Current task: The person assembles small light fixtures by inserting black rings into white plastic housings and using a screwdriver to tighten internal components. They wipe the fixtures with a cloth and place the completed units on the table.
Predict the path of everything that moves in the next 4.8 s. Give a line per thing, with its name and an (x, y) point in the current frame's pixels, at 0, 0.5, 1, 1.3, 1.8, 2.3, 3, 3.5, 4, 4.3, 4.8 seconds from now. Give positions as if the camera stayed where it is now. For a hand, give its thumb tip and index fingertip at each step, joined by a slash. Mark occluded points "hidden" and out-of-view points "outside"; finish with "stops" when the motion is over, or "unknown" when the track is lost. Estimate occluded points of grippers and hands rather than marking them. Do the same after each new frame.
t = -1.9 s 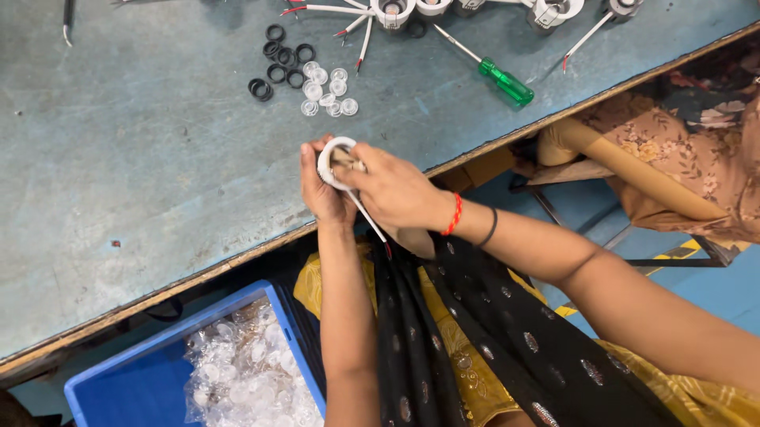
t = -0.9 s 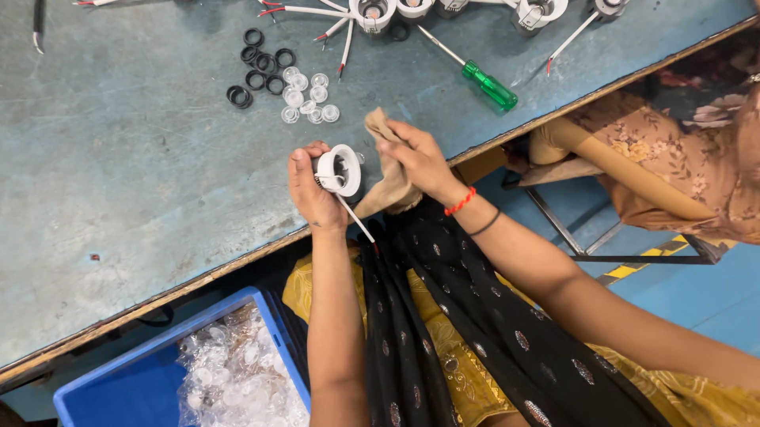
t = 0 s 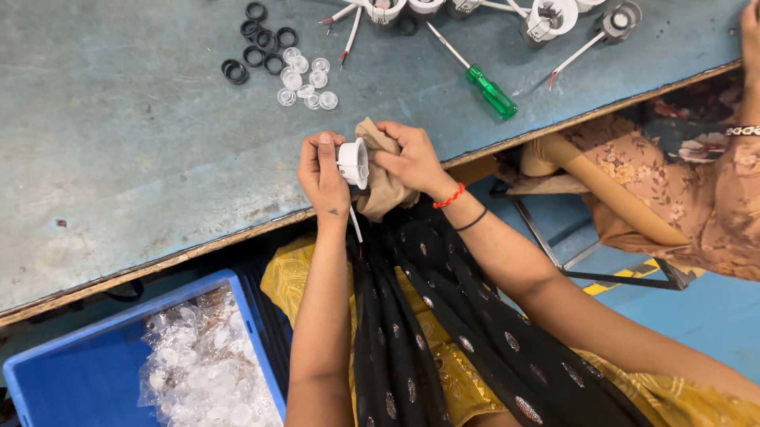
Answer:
white light housing with wire: (353, 163) (349, 154) (346, 146) (345, 141) (352, 141) (356, 146) (414, 89) (425, 91) (423, 86) (422, 83) (416, 79)
beige wiping cloth: (382, 178) (390, 177) (390, 178) (382, 175) (393, 171) (406, 168) (428, 161) (422, 176) (417, 173) (415, 170) (412, 166)
black plastic ring: (406, 24) (406, 24) (406, 24) (406, 24) (406, 24) (406, 24) (406, 24) (408, 36) (311, 69) (244, 92) (267, 95)
bunch of black plastic rings: (255, 45) (255, 45) (255, 45) (255, 45) (255, 45) (255, 45) (255, 45) (255, 45) (255, 45) (255, 45) (252, 27)
left hand: (323, 135)/(335, 141) (320, 131)/(331, 138) (318, 127)/(326, 133) (322, 129)/(327, 128) (330, 129)/(334, 129) (323, 132)/(335, 134) (399, 113)/(391, 95) (404, 56)/(405, 35) (338, 82)/(334, 72) (238, 92)/(230, 73) (233, 30)/(225, 13)
right hand: (371, 152)/(364, 127) (392, 137)/(387, 122) (375, 152)/(369, 139) (361, 161)/(365, 149) (376, 149)/(376, 144) (403, 129)/(397, 119) (411, 119)/(434, 71) (417, 122)/(426, 103) (416, 117)/(425, 102) (414, 113)/(423, 100) (411, 111)/(419, 98)

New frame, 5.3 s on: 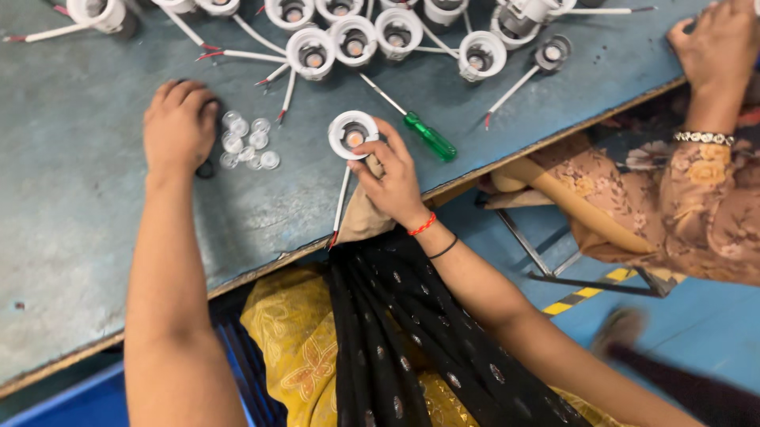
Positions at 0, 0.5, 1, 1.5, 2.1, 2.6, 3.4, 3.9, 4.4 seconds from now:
white light housing with wire: (354, 135) (372, 114) (374, 121) (335, 175) (330, 197) (333, 192) (345, 84) stops
beige wiping cloth: (363, 211) (367, 203) (364, 209) (367, 227) (388, 218) (398, 212) (387, 196) (383, 205) (394, 239)
white light housing with wire: (311, 53) (311, 53) (248, 45) (268, 38) (293, 62) stops
left hand: (211, 107)/(210, 101) (296, 93)/(288, 60) (254, 68)/(237, 57) (273, 62)/(264, 43) (241, 139)/(213, 121) (139, 203)/(134, 201) (180, 196)/(177, 199) (179, 199)/(176, 203) (186, 205)/(181, 209)
right hand: (351, 164)/(358, 152) (354, 155)/(361, 141) (352, 163)/(358, 148) (354, 178)/(360, 164) (370, 178)/(377, 166) (378, 169)/(383, 161) (351, 102)/(359, 88) (362, 114)/(370, 67) (372, 168)/(369, 155)

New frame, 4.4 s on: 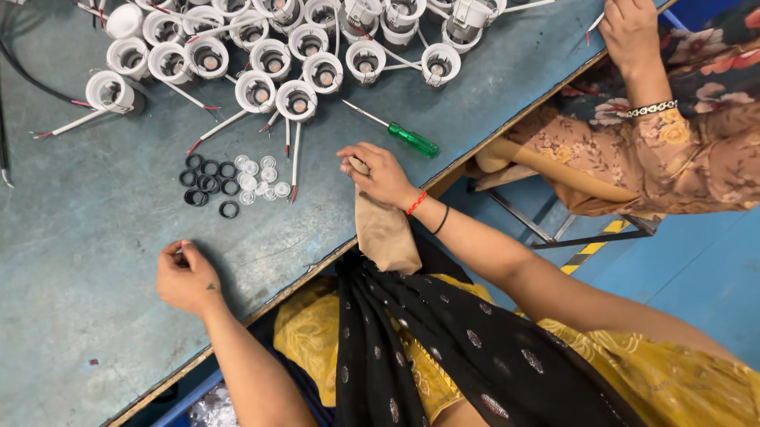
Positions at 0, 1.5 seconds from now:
beige wiping cloth: (384, 229) (338, 126)
right hand: (347, 169)/(341, 157) (429, 121)/(435, 129)

